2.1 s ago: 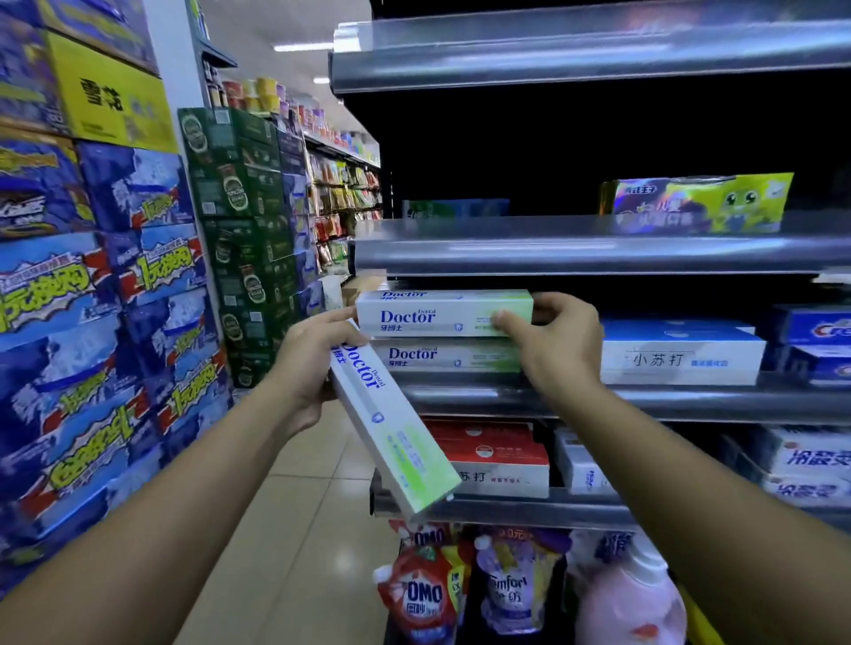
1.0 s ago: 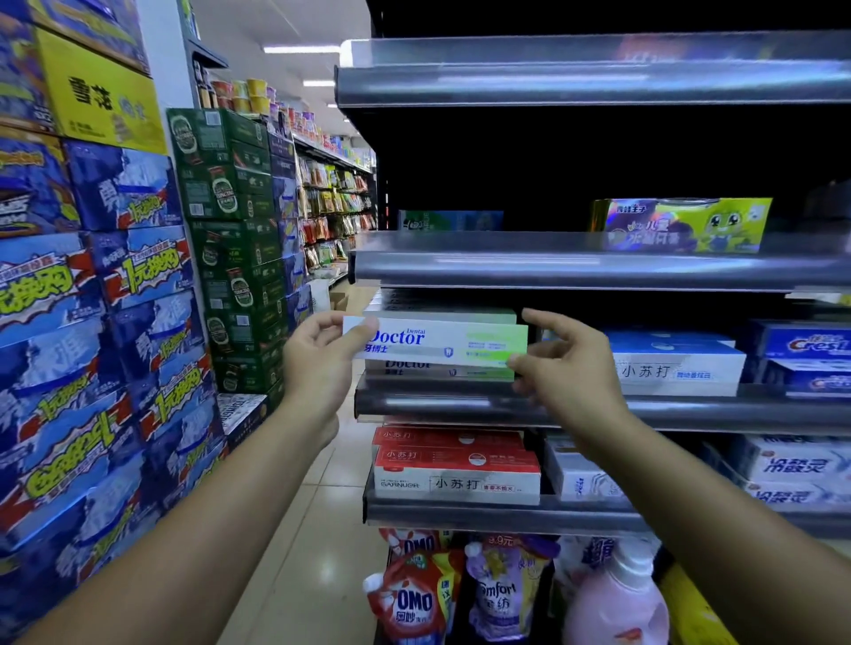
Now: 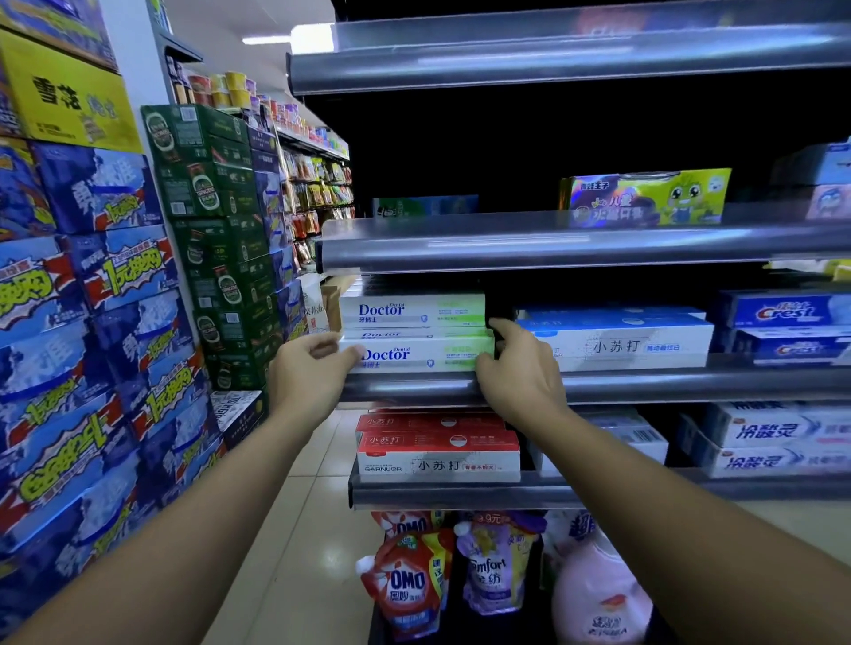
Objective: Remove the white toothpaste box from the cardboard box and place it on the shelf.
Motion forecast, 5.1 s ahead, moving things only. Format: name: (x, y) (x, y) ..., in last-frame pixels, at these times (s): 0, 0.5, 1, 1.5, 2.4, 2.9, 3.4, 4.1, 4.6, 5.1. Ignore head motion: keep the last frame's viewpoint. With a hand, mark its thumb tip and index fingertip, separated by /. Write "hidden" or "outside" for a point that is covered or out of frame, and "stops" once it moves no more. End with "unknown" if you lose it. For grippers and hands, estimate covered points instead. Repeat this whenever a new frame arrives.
white and green Doctor toothpaste box: hidden outside outside outside (411, 311) (415, 327) stops
left hand: (359, 343)/(340, 335) (600, 616)/(611, 589) outside outside (353, 317)/(325, 306) (360, 373)/(335, 345) outside outside outside outside
right hand: (490, 351)/(490, 315) outside outside outside (479, 312)/(483, 304) (510, 372)/(520, 349) outside outside outside outside

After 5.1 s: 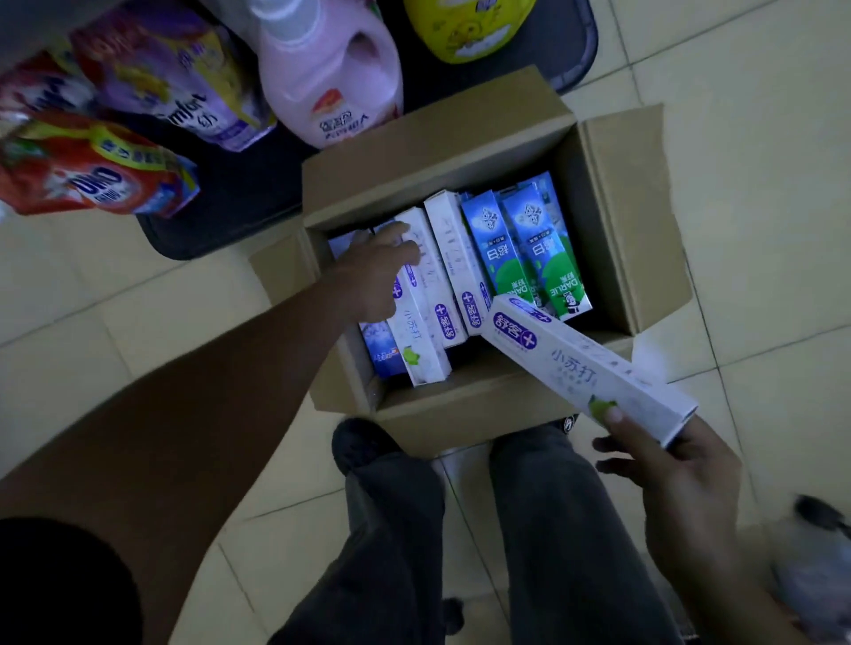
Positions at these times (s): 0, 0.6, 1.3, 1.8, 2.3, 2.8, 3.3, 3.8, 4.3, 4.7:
white toothpaste box with purple logo: (588, 370) (667, 125) hidden hidden hidden hidden hidden hidden hidden hidden
white toothpaste box with purple logo: (414, 317) (105, 320) hidden hidden hidden hidden hidden hidden hidden hidden
left hand: (376, 304)/(411, 264) (88, 388)/outside unknown

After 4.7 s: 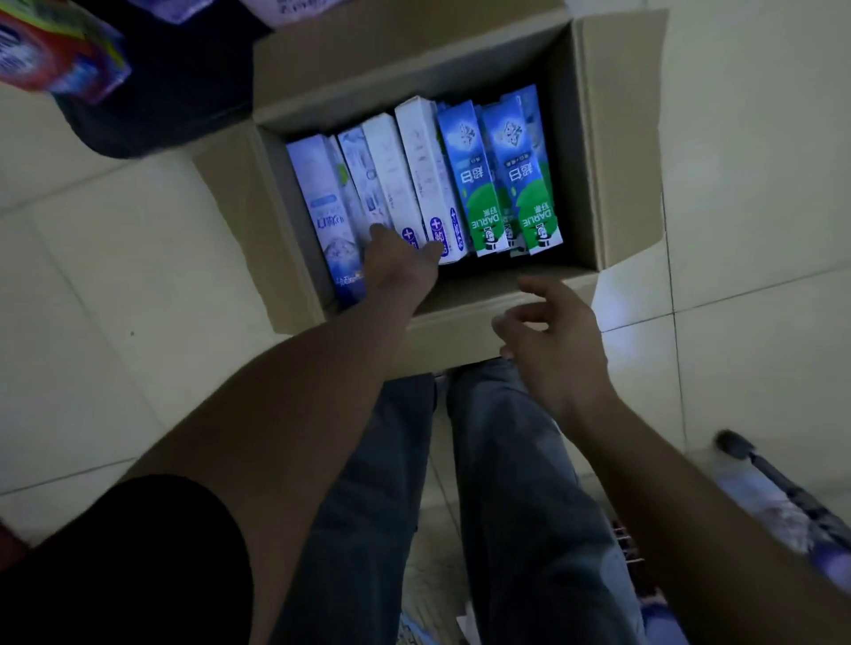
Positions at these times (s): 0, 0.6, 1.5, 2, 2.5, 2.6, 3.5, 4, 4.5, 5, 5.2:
white toothpaste box with purple logo: (395, 184) (421, 281) outside hidden hidden hidden hidden hidden hidden hidden hidden
white toothpaste box with purple logo: (431, 180) (431, 180) (153, 288) hidden hidden hidden hidden hidden hidden hidden hidden
left hand: (435, 240)/(386, 238) (354, 331)/(383, 305) (127, 284)/(66, 214) unknown
right hand: (497, 315)/(513, 278) (478, 194)/(487, 156) unknown

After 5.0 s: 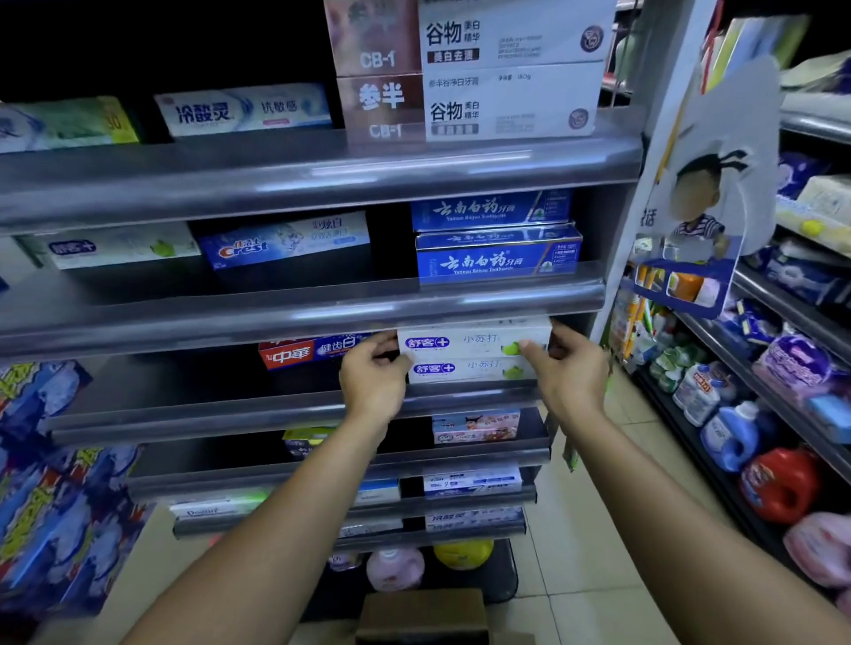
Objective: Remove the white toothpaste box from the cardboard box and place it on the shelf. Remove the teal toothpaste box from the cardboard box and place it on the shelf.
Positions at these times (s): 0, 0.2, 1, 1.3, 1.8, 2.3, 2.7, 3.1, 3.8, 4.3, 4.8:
white toothpaste box with purple logo: (473, 338) (479, 338) hidden hidden hidden hidden hidden hidden (496, 329) stops
teal Darlie toothpaste box: hidden hidden outside outside outside outside outside outside (354, 533) (239, 519) (170, 478)
teal Darlie toothpaste box: hidden hidden outside outside outside outside outside outside outside outside (110, 581)
left hand: (409, 356)/(398, 338) (405, 358)/(397, 340) outside outside outside outside outside outside (217, 592)/(245, 589) (166, 557)/(158, 553) (120, 488)/(115, 484)
right hand: (524, 336)/(541, 327) (525, 334)/(534, 344) outside outside outside outside outside outside (339, 575)/(351, 539) (267, 522)/(281, 510) (223, 474)/(240, 461)

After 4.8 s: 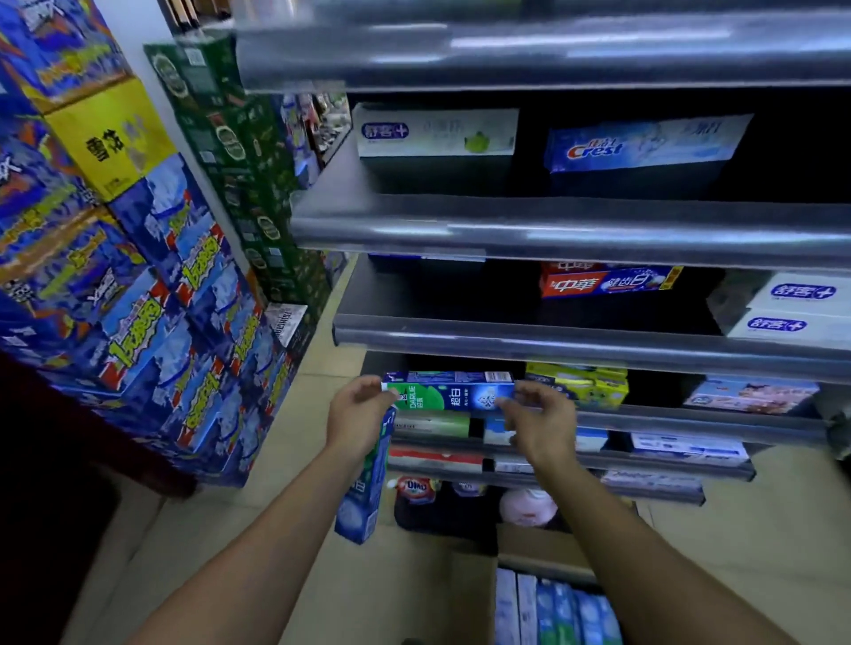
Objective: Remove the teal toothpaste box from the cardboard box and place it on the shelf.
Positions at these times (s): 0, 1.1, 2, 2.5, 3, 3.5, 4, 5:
teal Darlie toothpaste box: (448, 394) (429, 369) hidden hidden hidden hidden hidden hidden
teal Darlie toothpaste box: (366, 476) (421, 410) (434, 369) stops
teal Darlie toothpaste box: (569, 627) (569, 627) (569, 627) (569, 627) (571, 622) (577, 616) outside (650, 580)
teal Darlie toothpaste box: hidden hidden (592, 639) (592, 639) (592, 639) (592, 639) (592, 639) (552, 578)
left hand: (396, 395)/(390, 390) (353, 369)/(367, 380) (386, 380)/(376, 363) outside/(520, 617) (584, 620)/(561, 592) (589, 611)/(574, 590) outside/(584, 633) (553, 577)/(543, 554)
right hand: (502, 399)/(511, 389) (453, 424)/(470, 408) (486, 396)/(506, 369) (635, 634)/(640, 618) outside outside outside (698, 580)/(700, 581)

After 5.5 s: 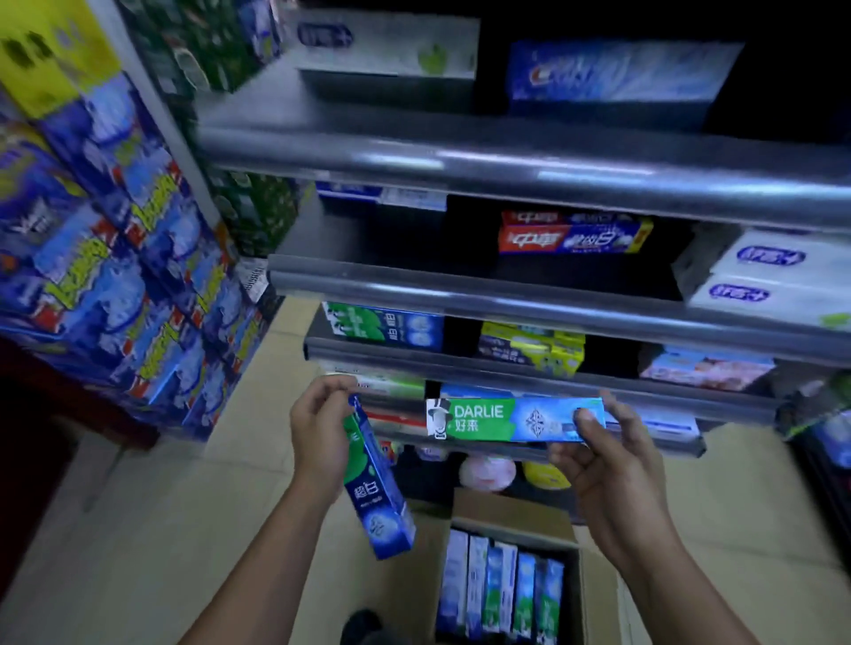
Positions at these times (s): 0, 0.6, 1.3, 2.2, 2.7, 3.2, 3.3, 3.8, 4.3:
teal Darlie toothpaste box: (516, 418) (383, 366) (376, 325) (374, 332) (374, 332) (374, 332) (374, 332) hidden hidden
teal Darlie toothpaste box: (374, 479) (286, 462) (308, 404) (360, 365) (380, 329) (376, 321) (376, 321) hidden hidden
left hand: (347, 398)/(362, 389) (307, 368)/(319, 349) (325, 336)/(336, 320) (308, 337)/(307, 332) (331, 320)/(322, 310) (333, 372)/(330, 355) (366, 420)/(365, 404) (496, 603)/(487, 590) (516, 626)/(486, 584)
right hand: (580, 423)/(596, 400) (435, 376)/(456, 352) (418, 353)/(443, 332) (396, 390)/(423, 379) (425, 336)/(442, 331) (457, 370)/(469, 359) (492, 416)/(497, 408) (565, 619)/(563, 621) outside

